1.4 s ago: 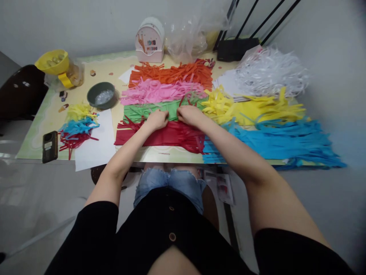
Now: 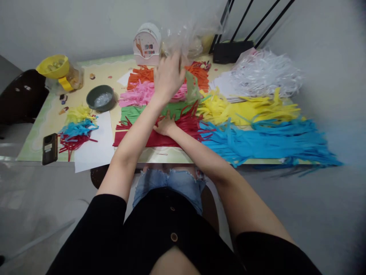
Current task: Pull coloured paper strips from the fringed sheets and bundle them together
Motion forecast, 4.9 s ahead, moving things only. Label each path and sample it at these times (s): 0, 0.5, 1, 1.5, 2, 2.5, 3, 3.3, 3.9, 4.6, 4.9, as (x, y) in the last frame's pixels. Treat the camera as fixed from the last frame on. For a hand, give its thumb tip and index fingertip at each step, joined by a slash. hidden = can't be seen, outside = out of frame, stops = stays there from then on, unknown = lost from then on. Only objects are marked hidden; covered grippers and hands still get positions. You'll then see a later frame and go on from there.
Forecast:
green fringed paper sheet: (186, 80) (176, 48) (167, 95) (169, 108) (170, 117) (170, 111) (170, 109) (169, 111) (171, 111) stops
left hand: (179, 70)/(181, 67) (143, 71)/(145, 66) (154, 105)/(157, 102) (138, 107)/(151, 106) (159, 123)/(152, 115) (159, 113)/(143, 113) (156, 112)/(140, 113) (155, 114)/(145, 113) (151, 112)/(149, 117) (158, 114)/(141, 118) (157, 114)/(150, 113)
right hand: (152, 127)/(157, 123) (165, 131)/(168, 132) (173, 96)/(177, 93) (197, 95)/(187, 105) (193, 115)/(181, 119) (177, 111)/(188, 109) (179, 114)/(191, 112) (182, 116)/(198, 113) (188, 110)/(191, 109) (183, 115)/(188, 113) (187, 111)/(188, 109)

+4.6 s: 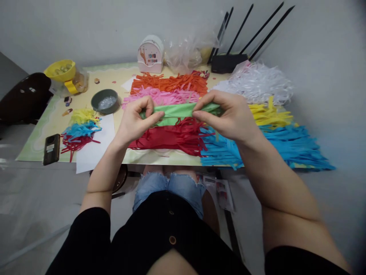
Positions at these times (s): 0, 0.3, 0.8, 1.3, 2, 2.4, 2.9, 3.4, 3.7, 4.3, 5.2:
green fringed paper sheet: (177, 111) (177, 110) (175, 109) (175, 112) (172, 116) (168, 130) (171, 139) (154, 150) (122, 142) (91, 141) (96, 136)
left hand: (165, 114)/(148, 118) (163, 114)/(157, 114) (157, 109)/(155, 115) (163, 117)/(158, 113) (156, 121)/(155, 121) (158, 132)/(159, 134) (157, 133)/(161, 136) (137, 142)/(141, 136) (108, 135)/(113, 128) (74, 133)/(82, 138) (86, 118)/(88, 122)
right hand: (188, 115)/(193, 114) (192, 112)/(192, 110) (191, 108)/(190, 108) (190, 114)/(188, 109) (187, 119)/(185, 117) (188, 128)/(178, 134) (175, 137)/(166, 131) (135, 145)/(138, 145) (108, 136)/(107, 135) (111, 102)/(112, 103) (103, 102)/(102, 101)

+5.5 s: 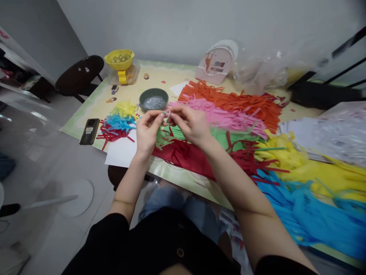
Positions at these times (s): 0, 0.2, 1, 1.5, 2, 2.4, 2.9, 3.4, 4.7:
green fringed paper sheet: (162, 134) (175, 139) (204, 148) (203, 153) (203, 152) (206, 151) (208, 153) (193, 170) (131, 107)
left hand: (167, 114)/(163, 114) (178, 124)/(173, 123) (226, 140)/(212, 137) (240, 150)/(219, 145) (241, 155)/(220, 150) (234, 151)/(213, 146) (230, 155)/(215, 150) (212, 172)/(201, 168) (212, 148)/(222, 145)
right hand: (169, 115)/(167, 115) (176, 127)/(171, 123) (218, 142)/(215, 147) (231, 146)/(222, 150) (228, 152)/(223, 151) (224, 148)/(222, 146) (224, 153)/(221, 145) (209, 163)/(206, 161) (218, 151)/(217, 146)

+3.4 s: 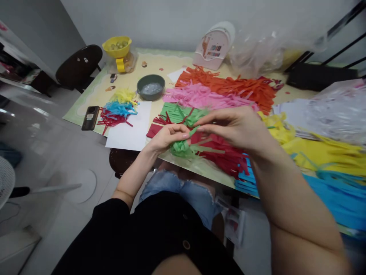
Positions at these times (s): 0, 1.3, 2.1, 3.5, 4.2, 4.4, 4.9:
green fringed paper sheet: (183, 144) (129, 93) (127, 92) (127, 89) stops
green fringed paper sheet: hidden (204, 117) (204, 117) (217, 119) (220, 117) (220, 118) (221, 115)
left hand: (195, 136)/(189, 139) (205, 130)/(215, 127) (139, 104)/(143, 103) (204, 130)/(206, 127) (204, 126)/(206, 123) (204, 125)/(206, 123) (206, 116)/(206, 117)
right hand: (192, 129)/(191, 130) (211, 134)/(210, 130) (255, 144)/(252, 127) (220, 128)/(217, 127) stops

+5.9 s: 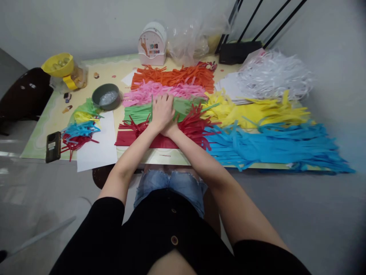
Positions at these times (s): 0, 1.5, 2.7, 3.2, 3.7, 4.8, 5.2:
green fringed paper sheet: (176, 107) (158, 109) (167, 117) (177, 111) stops
left hand: (170, 108)/(172, 101) (140, 113)/(142, 103) (152, 119)/(144, 118) (159, 117)/(144, 116) (154, 108)/(147, 112) (164, 115)/(151, 108) (158, 110)/(153, 112)
right hand: (155, 123)/(158, 114) (168, 104)/(170, 101) (208, 120)/(186, 118) (198, 111)/(199, 104) (194, 110)/(210, 106) (197, 112)/(192, 102) (195, 110)/(194, 109)

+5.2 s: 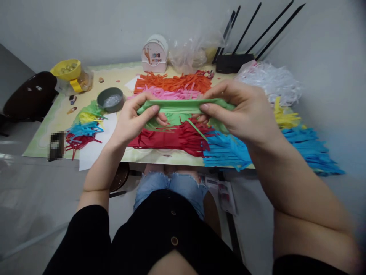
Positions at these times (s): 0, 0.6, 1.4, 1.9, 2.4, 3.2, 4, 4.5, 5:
green fringed paper sheet: (180, 107) (178, 112) (180, 112) (176, 112) (173, 124) (156, 133) (75, 144) (105, 136) (110, 136)
left hand: (165, 106)/(159, 110) (164, 109)/(152, 121) (177, 116)/(165, 123) (162, 116)/(164, 117) (164, 129)/(164, 133) (148, 130)/(149, 126) (39, 143)/(48, 144) (93, 127)/(97, 133) (98, 122)/(101, 128)
right hand: (197, 108)/(196, 107) (196, 111)/(193, 111) (190, 113)/(191, 113) (188, 116)/(186, 109) (193, 125)/(182, 134) (146, 134)/(151, 135) (109, 98)/(110, 102) (113, 110)/(115, 106) (116, 102)/(114, 103)

